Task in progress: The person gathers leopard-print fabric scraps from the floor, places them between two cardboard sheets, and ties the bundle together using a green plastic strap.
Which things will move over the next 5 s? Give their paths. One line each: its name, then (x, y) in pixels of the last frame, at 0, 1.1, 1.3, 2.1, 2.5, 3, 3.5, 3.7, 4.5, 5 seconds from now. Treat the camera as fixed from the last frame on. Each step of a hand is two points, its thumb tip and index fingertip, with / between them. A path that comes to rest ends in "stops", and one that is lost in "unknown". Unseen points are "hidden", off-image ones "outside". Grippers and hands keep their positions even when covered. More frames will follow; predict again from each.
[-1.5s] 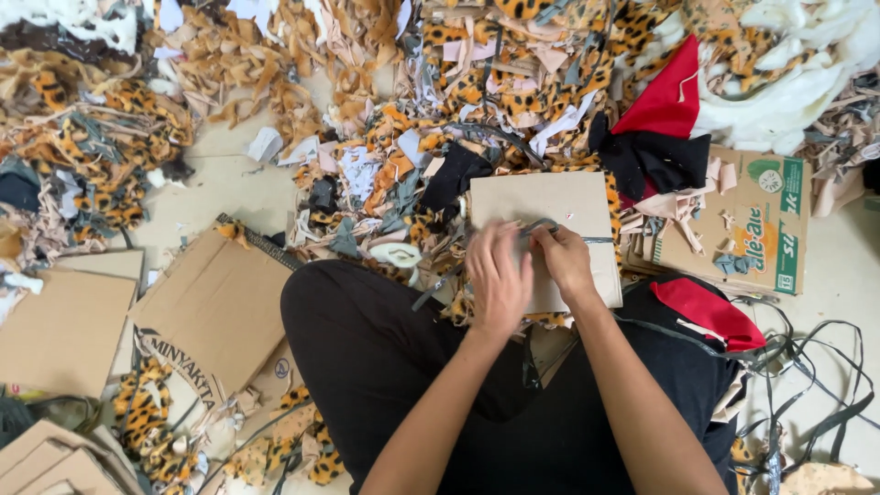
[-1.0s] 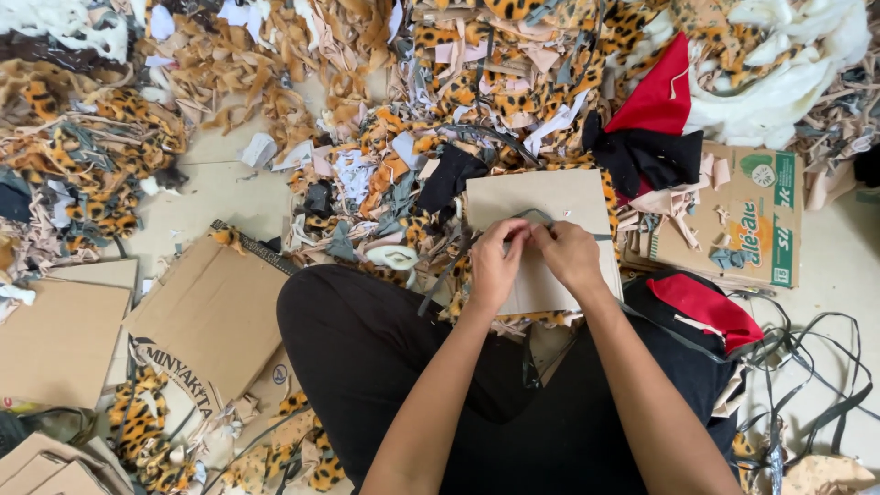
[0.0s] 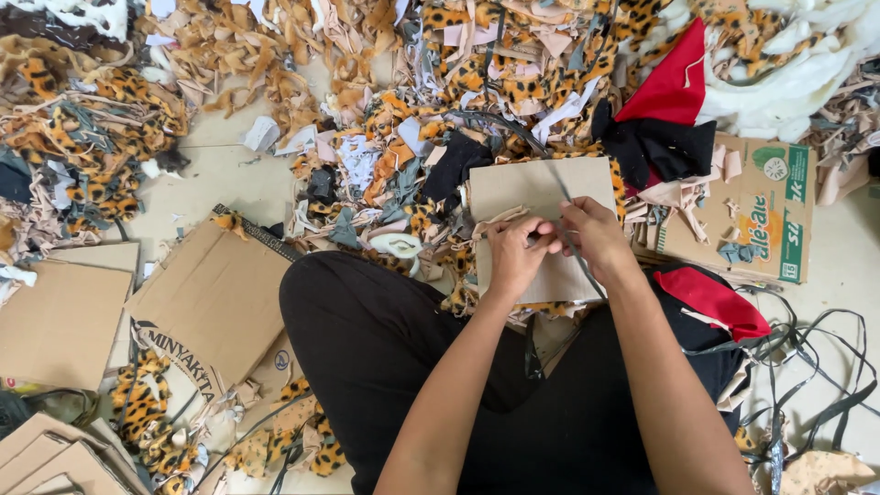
green plastic strap: (558, 228) (553, 231) (555, 233) (545, 230) (544, 231) (546, 228) (538, 230) (541, 231) (549, 227) (552, 236)
beige fabric strip: (498, 220) (498, 220) (498, 220) (482, 210) (454, 212) (423, 214) stops
left hand: (554, 233)/(551, 230) (551, 224)/(557, 229) (558, 230)/(555, 241) (467, 222)/(469, 221) (442, 226)/(427, 199) (547, 238)/(538, 246) (523, 256)/(515, 260) (519, 262)/(513, 265) (543, 255)/(540, 259) (539, 262)/(543, 258)
right hand: (562, 205)/(557, 211) (554, 217)/(544, 219) (546, 221)/(552, 220) (551, 220)/(560, 214) (550, 220)/(559, 216) (551, 223)/(562, 207) (563, 198)/(573, 192) (572, 195)/(585, 195) (586, 192)/(612, 192) (569, 240)/(563, 249)

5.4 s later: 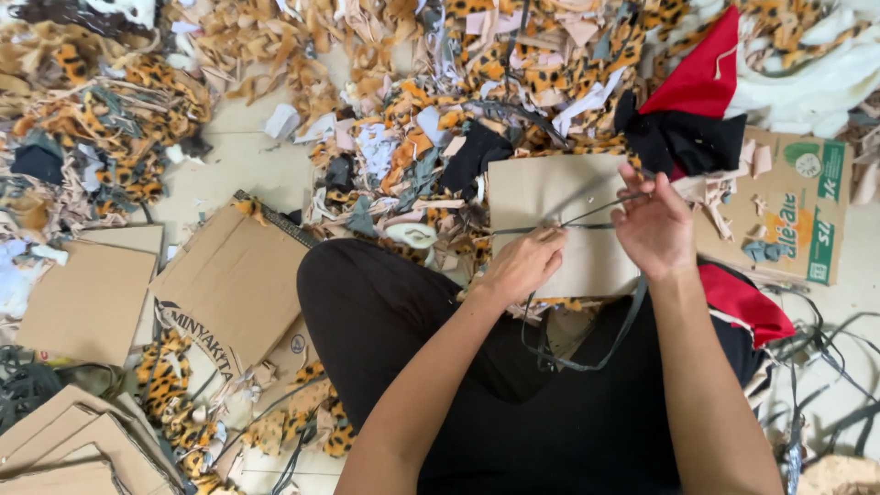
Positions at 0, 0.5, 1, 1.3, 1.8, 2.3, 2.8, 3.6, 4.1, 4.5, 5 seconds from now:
left hand: (556, 252)/(563, 246) (558, 255)/(561, 249) (557, 252)/(560, 252) (558, 251)/(557, 252) (542, 259)/(541, 263) (564, 257)/(555, 262) (557, 214)/(568, 210) (562, 222)/(559, 202) (566, 223)/(564, 219) (570, 229)/(566, 225) (563, 239)/(562, 239)
right hand: (662, 177)/(645, 186) (581, 213)/(581, 198) (571, 211)/(571, 208) (564, 222)/(558, 214) (572, 208)/(579, 209) (570, 205)/(576, 206) (564, 211)/(569, 210) (568, 210)/(574, 208) (568, 219)/(565, 222) (571, 215)/(565, 226) (573, 224)/(565, 222)

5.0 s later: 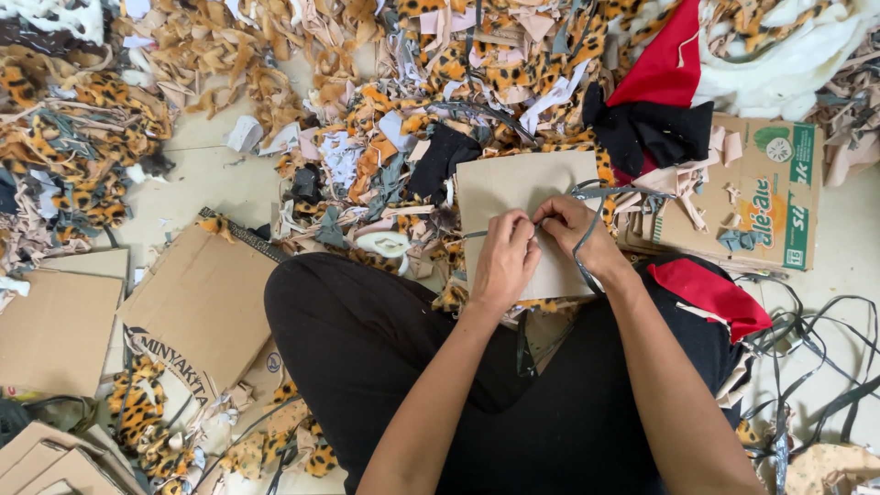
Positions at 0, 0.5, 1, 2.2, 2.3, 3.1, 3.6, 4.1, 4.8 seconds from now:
green plastic strap: (524, 357) (524, 357) (524, 357) (521, 340) (519, 347) (522, 223) (508, 208) (515, 216) (526, 203)
left hand: (531, 239)/(528, 240) (531, 251)/(527, 253) (526, 254)/(523, 262) (528, 355)/(523, 338) (526, 343)/(531, 337) (537, 257)/(529, 261) (539, 253)/(536, 255) (537, 254)/(534, 253) (537, 248)/(543, 248)
right hand: (540, 223)/(532, 222) (541, 223)/(533, 219) (549, 201)/(543, 195) (551, 363)/(534, 334) (547, 361)/(545, 356) (516, 122)/(516, 119) (496, 55)/(485, 75) (500, 143)/(502, 133) (532, 97)/(517, 119)

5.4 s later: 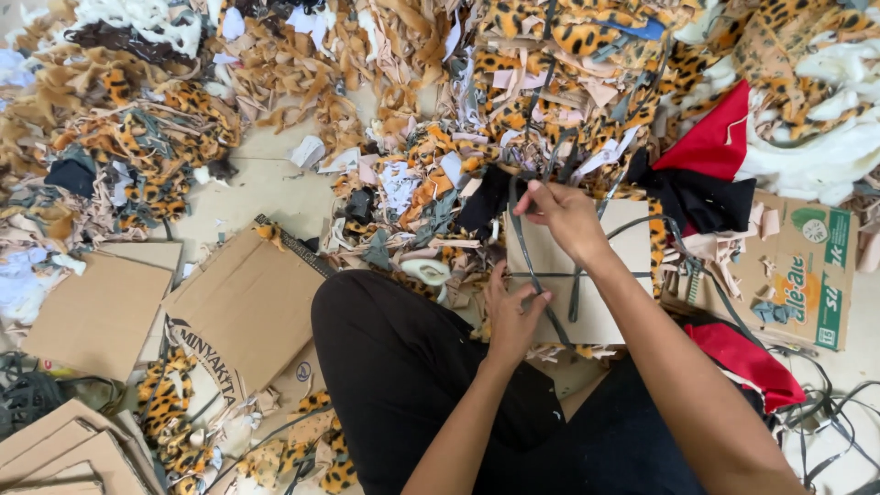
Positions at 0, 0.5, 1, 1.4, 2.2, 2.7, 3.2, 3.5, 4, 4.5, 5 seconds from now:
green plastic strap: (533, 272) (522, 297) (563, 278) (578, 284) (582, 289) (583, 296) (574, 271) (587, 265) (581, 270) (576, 271) (571, 274)
left hand: (548, 287)/(545, 296) (544, 307)/(543, 309) (574, 283)/(567, 293) (580, 280)/(578, 270) (591, 271)/(580, 249) (585, 269)/(583, 257) (574, 261)/(580, 254) (593, 273)/(594, 265) (577, 263)/(573, 265) (546, 267)/(533, 274) (515, 268)/(497, 281)
right hand: (533, 182)/(518, 206) (630, 167)/(598, 194) (572, 290)/(559, 272) (580, 309)/(573, 294) (563, 394)/(550, 376) (568, 405)/(549, 386) (589, 254)/(582, 248) (595, 256)/(581, 260) (589, 281)/(579, 269) (594, 272)/(597, 267) (603, 277)/(612, 275)

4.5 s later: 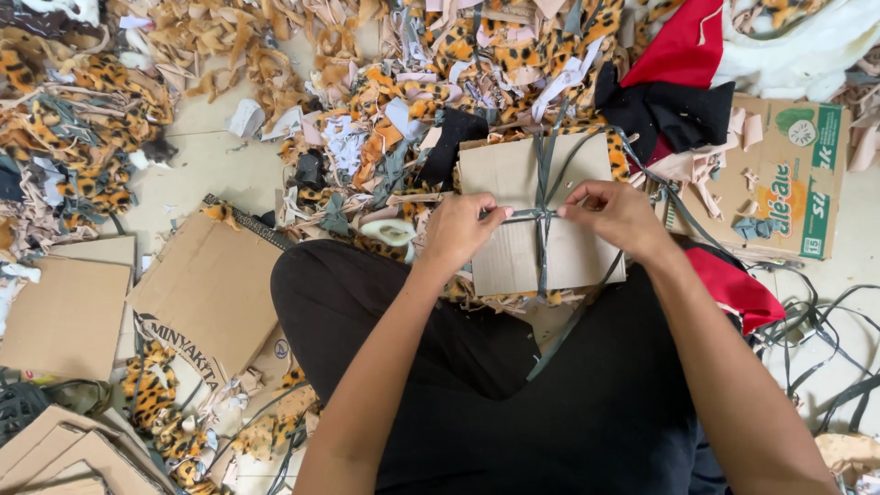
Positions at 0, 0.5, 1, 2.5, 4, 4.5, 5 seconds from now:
left hand: (507, 214)/(496, 224) (478, 219)/(462, 235) (473, 226)/(462, 241) (478, 215)/(467, 228) (506, 219)/(499, 234) (546, 220)/(547, 220) (548, 229)/(547, 226)
right hand: (559, 213)/(563, 207) (573, 217)/(583, 213) (578, 219)/(593, 208) (560, 215)/(590, 235) (566, 231)/(535, 221) (564, 231)/(546, 221) (563, 222)/(551, 214)

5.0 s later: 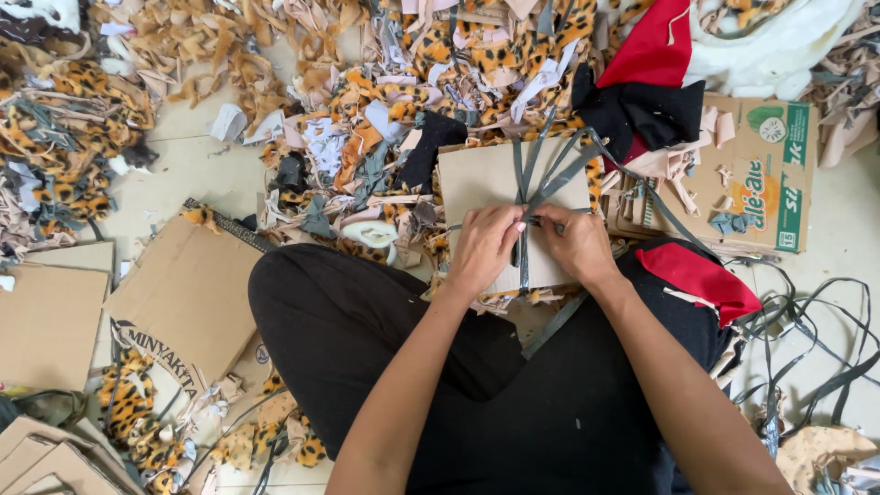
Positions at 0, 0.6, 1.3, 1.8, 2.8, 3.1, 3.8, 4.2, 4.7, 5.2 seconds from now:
left hand: (524, 224)/(523, 221) (518, 233)/(522, 224) (516, 225)/(514, 224) (506, 212)/(501, 215) (514, 219)/(511, 219) (507, 221)/(507, 219) (514, 233)/(509, 225) (512, 236)/(505, 237) stops
right hand: (539, 218)/(527, 210) (567, 220)/(568, 201) (536, 220)/(538, 217) (545, 209)/(555, 211) (516, 217)/(518, 214) (518, 222)/(513, 218) (514, 222)/(512, 229) stops

